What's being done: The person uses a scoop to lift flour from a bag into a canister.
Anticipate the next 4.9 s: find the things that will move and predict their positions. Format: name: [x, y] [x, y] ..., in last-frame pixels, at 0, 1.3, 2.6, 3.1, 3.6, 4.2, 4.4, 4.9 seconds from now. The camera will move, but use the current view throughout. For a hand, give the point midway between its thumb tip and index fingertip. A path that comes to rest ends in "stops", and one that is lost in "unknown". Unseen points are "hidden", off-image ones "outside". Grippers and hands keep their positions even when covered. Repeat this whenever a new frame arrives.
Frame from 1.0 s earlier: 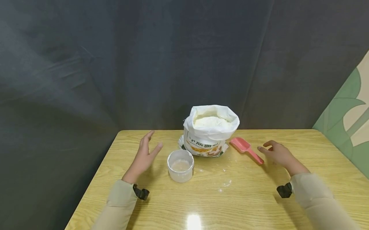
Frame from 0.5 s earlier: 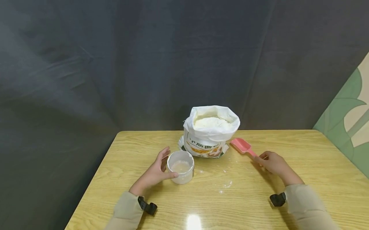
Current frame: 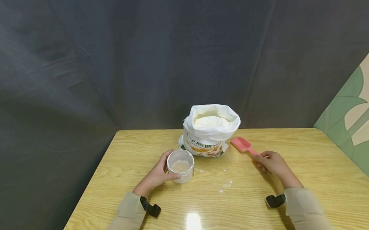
pink plastic scoop: [247, 148] [259, 136] [252, 113] [232, 116] [223, 117] [225, 116] stops
right hand: [260, 159] [281, 135] [276, 106] [251, 109] [242, 112] [246, 112] stops

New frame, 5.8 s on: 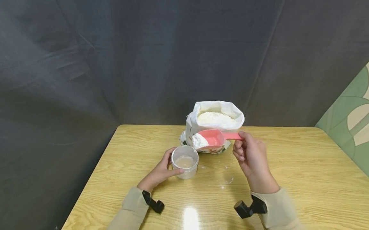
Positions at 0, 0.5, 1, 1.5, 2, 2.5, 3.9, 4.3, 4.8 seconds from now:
pink plastic scoop: [219, 138] [210, 144] [204, 148] [197, 154] [194, 155] [193, 157] [187, 160] [191, 157] [198, 152]
right hand: [242, 136] [232, 143] [224, 145] [214, 149] [211, 151] [205, 154] [199, 159] [203, 155] [216, 148]

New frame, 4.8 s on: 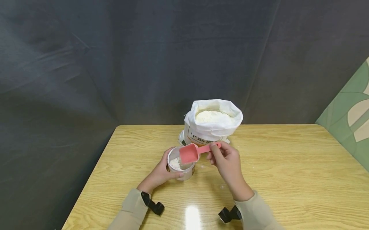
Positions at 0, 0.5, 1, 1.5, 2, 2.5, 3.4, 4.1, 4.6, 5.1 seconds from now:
pink plastic scoop: [196, 151] [205, 145] [222, 125] [243, 111] [245, 111] [234, 113] [224, 114] [228, 112] stops
right hand: [215, 148] [228, 141] [250, 123] [269, 109] [266, 108] [253, 109] [243, 108] [251, 108] [253, 108] [253, 110]

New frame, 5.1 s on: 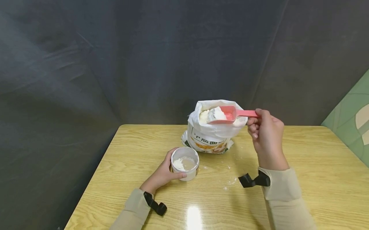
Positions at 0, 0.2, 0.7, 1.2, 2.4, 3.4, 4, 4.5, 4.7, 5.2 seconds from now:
pink plastic scoop: [232, 114] [230, 117] [221, 130] [209, 139] [202, 147] [202, 149] [198, 151] [207, 140] [214, 135] [234, 121]
right hand: [259, 111] [257, 114] [246, 129] [233, 137] [219, 142] [212, 147] [212, 148] [230, 137] [239, 133] [262, 123]

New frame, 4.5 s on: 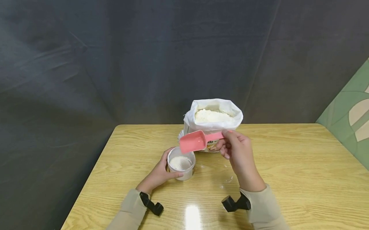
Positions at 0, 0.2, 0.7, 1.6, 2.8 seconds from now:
pink plastic scoop: [202, 139] [210, 134] [229, 119] [237, 116] [219, 110]
right hand: [226, 136] [234, 131] [256, 122] [254, 123] [232, 103]

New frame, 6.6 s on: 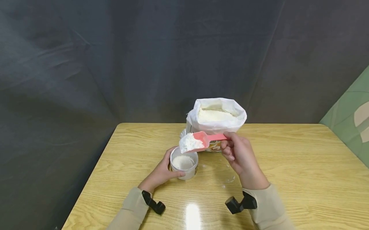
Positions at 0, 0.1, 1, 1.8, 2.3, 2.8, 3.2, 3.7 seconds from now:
pink plastic scoop: [205, 140] [204, 141] [201, 147] [200, 150] [200, 149] [198, 150] stops
right hand: [229, 138] [228, 139] [221, 141] [217, 143] [215, 144] [212, 146] [208, 149] [209, 149]

